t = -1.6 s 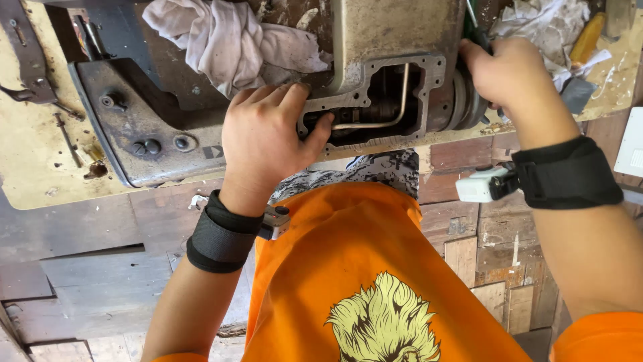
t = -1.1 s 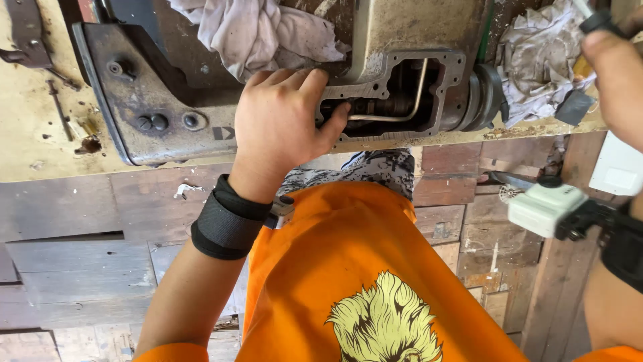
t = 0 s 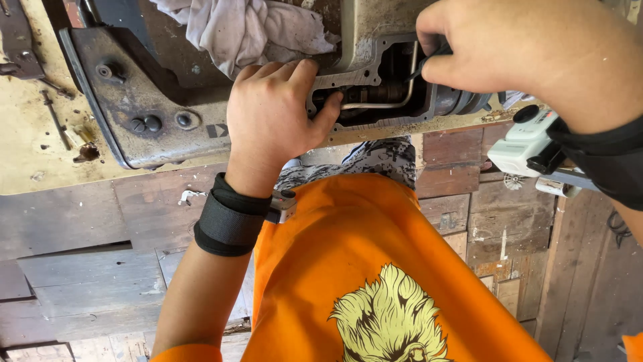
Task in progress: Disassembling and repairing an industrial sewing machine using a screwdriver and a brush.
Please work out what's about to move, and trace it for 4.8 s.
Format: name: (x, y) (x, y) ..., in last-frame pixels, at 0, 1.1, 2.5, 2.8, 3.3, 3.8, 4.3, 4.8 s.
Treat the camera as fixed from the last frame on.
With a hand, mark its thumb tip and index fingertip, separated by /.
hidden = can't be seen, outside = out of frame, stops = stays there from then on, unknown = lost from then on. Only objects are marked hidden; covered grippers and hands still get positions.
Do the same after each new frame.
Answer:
black-handled screwdriver: (432, 58) hidden hidden hidden (415, 71) (417, 69) (414, 72) (411, 77)
right hand: (437, 62)/(443, 42) (406, 55)/(454, 42) (419, 59)/(454, 53) (431, 55)/(459, 50) (422, 55)/(460, 43) (416, 61)/(458, 39) (453, 60)/(458, 51) (439, 59)/(454, 54)

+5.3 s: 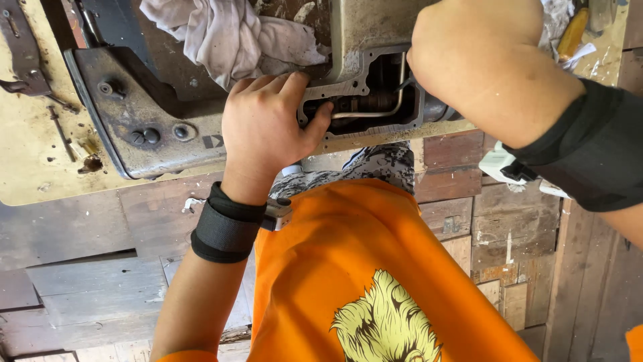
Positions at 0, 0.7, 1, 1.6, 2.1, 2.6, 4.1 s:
black-handled screwdriver: (411, 79) hidden hidden (414, 81) (458, 110) (521, 73) (500, 34)
left hand: (327, 101)/(302, 92) (326, 105)/(300, 96) (326, 104)/(302, 93) (330, 103)/(305, 88) (330, 103)/(305, 84) (334, 116)/(305, 65) (253, 99)/(236, 104)
right hand: (439, 62)/(447, 58) (410, 64)/(431, 66) (421, 62)/(436, 70) (436, 44)/(442, 50) (464, 121)/(473, 104) (502, 82)/(517, 87) (492, 48)/(506, 26)

